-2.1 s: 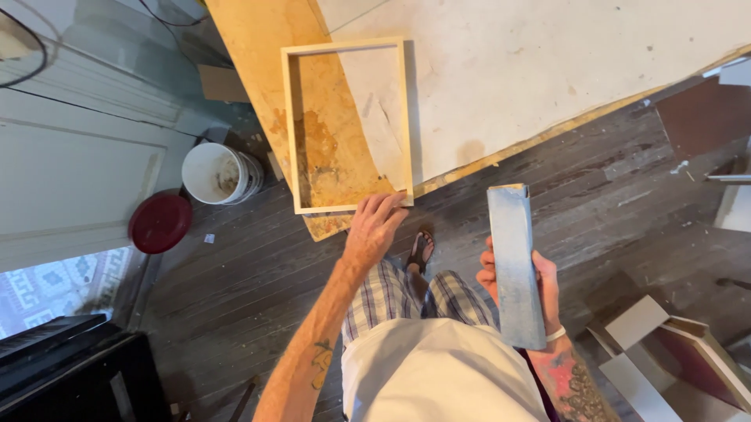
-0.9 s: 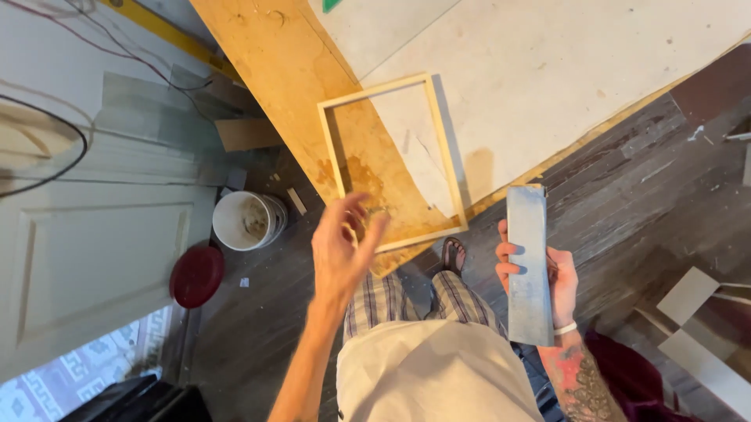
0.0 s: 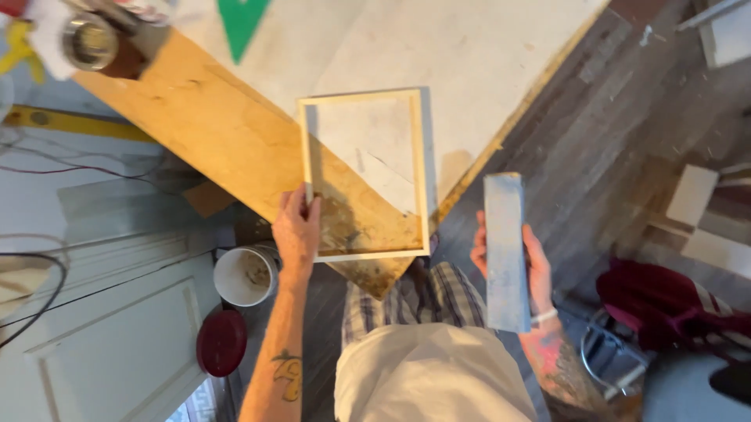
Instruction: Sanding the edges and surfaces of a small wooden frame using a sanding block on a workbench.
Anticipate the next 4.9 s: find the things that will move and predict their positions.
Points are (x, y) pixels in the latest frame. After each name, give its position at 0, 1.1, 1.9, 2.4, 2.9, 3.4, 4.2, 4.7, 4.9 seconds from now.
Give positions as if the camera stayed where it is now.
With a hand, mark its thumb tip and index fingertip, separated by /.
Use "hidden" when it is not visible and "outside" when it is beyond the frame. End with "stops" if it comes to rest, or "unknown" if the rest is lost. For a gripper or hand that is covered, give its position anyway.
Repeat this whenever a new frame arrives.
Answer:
blue-grey sanding block: (506, 252) (446, 280) (426, 136) (424, 129) (424, 131) (422, 122) (427, 245) (420, 211) (420, 212)
left hand: (319, 200)/(307, 184) (398, 179)/(391, 145) (384, 126)/(380, 95) (371, 125)/(378, 95) (371, 127)/(378, 95) (370, 126)/(376, 95) (370, 127)/(376, 94) (377, 126)/(376, 96) (363, 125)/(380, 100)
right hand: (523, 226)/(496, 212) (441, 259)/(454, 231) (418, 156)/(420, 124) (417, 151)/(417, 121) (416, 155)/(417, 124) (414, 147)/(415, 117) (417, 244)/(419, 217) (411, 221)/(416, 195) (411, 226)/(421, 199)

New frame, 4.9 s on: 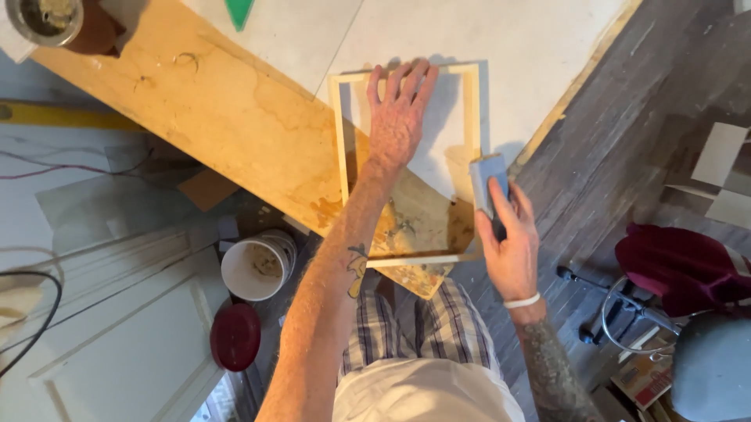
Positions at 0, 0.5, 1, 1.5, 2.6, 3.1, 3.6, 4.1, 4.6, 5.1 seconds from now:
small wooden frame: (408, 165) (422, 150) (426, 153) (424, 144) stops
blue-grey sanding block: (494, 197) (515, 218) (491, 244) (511, 167) (521, 130) (523, 127) (522, 129) (512, 151) (526, 124) (526, 115)
left hand: (409, 97)/(434, 65) (463, 73)/(490, 51) (459, 78)/(477, 62) (419, 255)/(431, 246) (424, 250)/(425, 240) stops
right hand: (484, 214)/(495, 182) (502, 228)/(519, 200) (477, 251)/(501, 228) (494, 186)/(506, 156) (501, 154)/(509, 124) (499, 153)/(510, 124) (501, 154)/(509, 123) (491, 179)/(498, 146) (502, 157)/(510, 123) (511, 151)/(514, 116)

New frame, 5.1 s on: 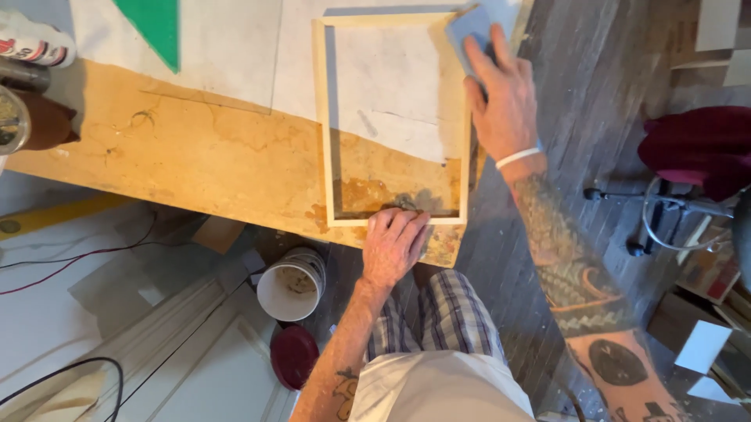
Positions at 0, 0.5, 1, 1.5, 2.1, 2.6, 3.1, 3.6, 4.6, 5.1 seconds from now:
small wooden frame: (394, 118) (406, 143) (412, 153) (418, 164) (422, 147) (412, 151) (407, 136) stops
blue-grey sanding block: (479, 52) (580, 259) (574, 265) (587, 266) (594, 192) (609, 229) (512, 129) (486, 142) (499, 103) (499, 102)
left hand: (427, 225)/(425, 215) (427, 255)/(450, 235) unknown
right hand: (478, 94)/(467, 57) (562, 278)/(579, 247) (562, 281)/(575, 251) (572, 277)/(591, 253) (578, 210)/(582, 190) (594, 247)/(613, 219) (501, 146)/(510, 113) (476, 166)/(481, 128) (482, 134)/(488, 99) (481, 137)/(487, 101)

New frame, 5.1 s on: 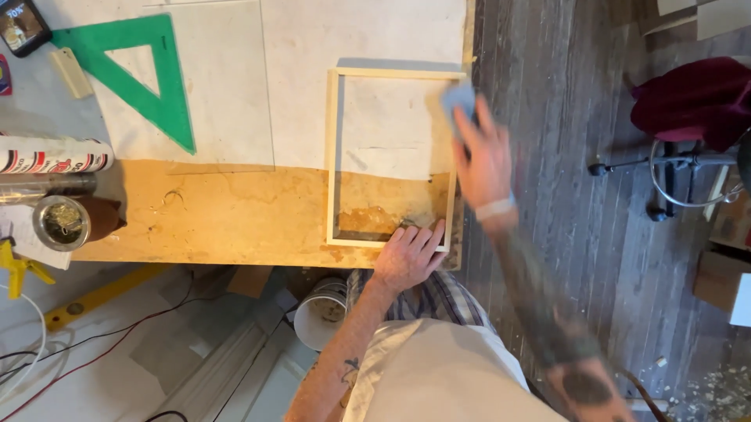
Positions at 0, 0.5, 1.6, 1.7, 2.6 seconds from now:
small wooden frame: (394, 159) (393, 159) (395, 202) (397, 195) (394, 174)
blue-grey sanding block: (464, 120) (463, 141) (582, 210) (585, 208) (563, 215)
left hand: (446, 250)/(444, 223) (446, 251)/(443, 226) (455, 307)/(472, 285) (454, 307)/(471, 285) (329, 261)/(351, 253)
right hand: (456, 151)/(453, 121) (459, 167)/(454, 136) (567, 222)/(585, 189) (567, 226)/(583, 194) (550, 234)/(564, 203)

